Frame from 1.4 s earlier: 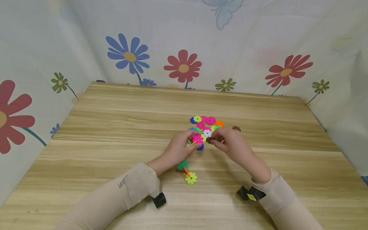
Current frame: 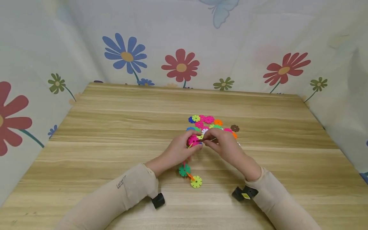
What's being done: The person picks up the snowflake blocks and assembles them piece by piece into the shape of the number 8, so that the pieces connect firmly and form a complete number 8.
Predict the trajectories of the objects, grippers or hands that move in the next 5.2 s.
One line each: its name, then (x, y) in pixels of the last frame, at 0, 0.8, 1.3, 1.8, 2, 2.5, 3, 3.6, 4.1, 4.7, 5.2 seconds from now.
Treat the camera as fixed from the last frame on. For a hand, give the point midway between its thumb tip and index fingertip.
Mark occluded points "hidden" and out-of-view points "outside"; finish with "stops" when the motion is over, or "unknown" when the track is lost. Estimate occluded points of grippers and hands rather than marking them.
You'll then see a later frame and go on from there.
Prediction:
pink snowflake block: (228, 130) (228, 130) (227, 132) (228, 131) (227, 131) (227, 133) (216, 133) (207, 139) (206, 141) (207, 138) (205, 141)
right hand: (199, 141) (212, 135) (221, 134) (225, 132) (223, 132) (225, 130) (214, 132) (205, 136) (203, 138) (205, 136) (202, 138)

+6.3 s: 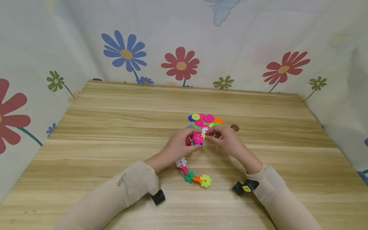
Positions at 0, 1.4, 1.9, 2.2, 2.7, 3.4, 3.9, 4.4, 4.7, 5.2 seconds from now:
pink snowflake block: (198, 139) (195, 137) (192, 136) (192, 136) (192, 138) (187, 137) (186, 136) stops
dark blue snowflake block: (199, 144) (202, 140) (201, 137) (200, 137) (198, 137) stops
left hand: (198, 139) (194, 137) (193, 136) (193, 136) (194, 137) (193, 135) stops

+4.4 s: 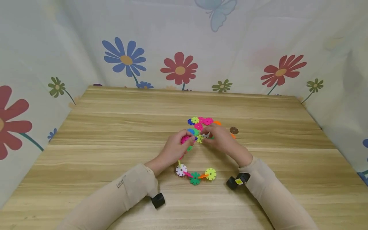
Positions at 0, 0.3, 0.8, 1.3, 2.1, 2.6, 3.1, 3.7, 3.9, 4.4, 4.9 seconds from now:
yellow snowflake block: (200, 139) (199, 138) (201, 139) (201, 137) (198, 136) (197, 138) (196, 132) (190, 135) (188, 134) stops
left hand: (191, 138) (191, 138) (191, 137) (191, 138) (191, 137) (190, 140) (190, 133) (186, 133) stops
right hand: (197, 137) (196, 138) (197, 139) (198, 137) (195, 136) (193, 138) (193, 133) (191, 135) (190, 138) (187, 146) (187, 147)

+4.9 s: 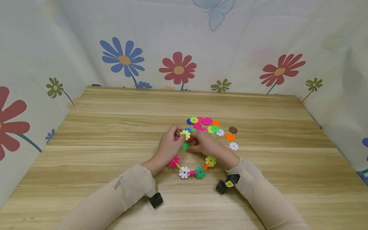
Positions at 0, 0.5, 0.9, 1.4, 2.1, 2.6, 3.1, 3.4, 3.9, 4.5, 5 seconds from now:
green snowflake block: (186, 146) (190, 147) (194, 138) (192, 134) (190, 133) hidden hidden hidden hidden hidden hidden
right hand: (186, 147) (186, 145) (191, 138) (190, 136) (188, 134) (187, 135) (192, 131) (199, 129) (201, 134) (202, 132) (194, 131)

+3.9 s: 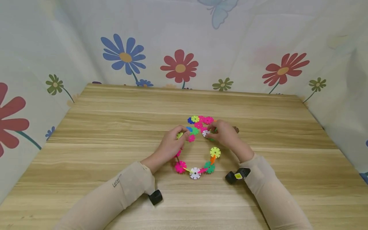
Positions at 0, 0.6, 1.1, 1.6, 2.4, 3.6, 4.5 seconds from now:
brown snowflake block: (178, 160) (177, 160) (178, 160) (179, 161) (181, 162) (179, 165) (178, 168)
pink snowflake block: (178, 153) (178, 153) (178, 153) (179, 154) (178, 155) (175, 158) (174, 161)
white snowflake block: (206, 134) (207, 133) (199, 132) (196, 133) (194, 132) (190, 134) (188, 136)
right hand: (202, 133) (203, 131) (196, 130) (192, 132) (192, 128) (208, 136) (209, 134)

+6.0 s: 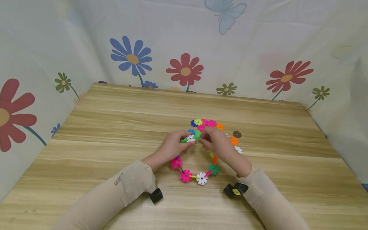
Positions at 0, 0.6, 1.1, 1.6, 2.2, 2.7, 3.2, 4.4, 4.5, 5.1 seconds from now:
brown snowflake block: (181, 170) (189, 172) (189, 174) (187, 173) (188, 173) (188, 173) (188, 173) (190, 173) stops
pink snowflake block: (177, 163) (183, 167) (182, 170) (181, 169) (181, 169) (181, 169) (181, 169) (182, 169) stops
white snowflake block: (191, 138) (188, 137) (185, 139) stops
white snowflake block: (227, 135) (227, 135) (227, 135) (227, 135) (227, 135) (224, 135) (226, 136) (206, 134) (204, 135) (202, 137)
right hand: (196, 140) (195, 138) (194, 140) (206, 131) (217, 130) (219, 134) (221, 134) (204, 132) (202, 133) (200, 135)

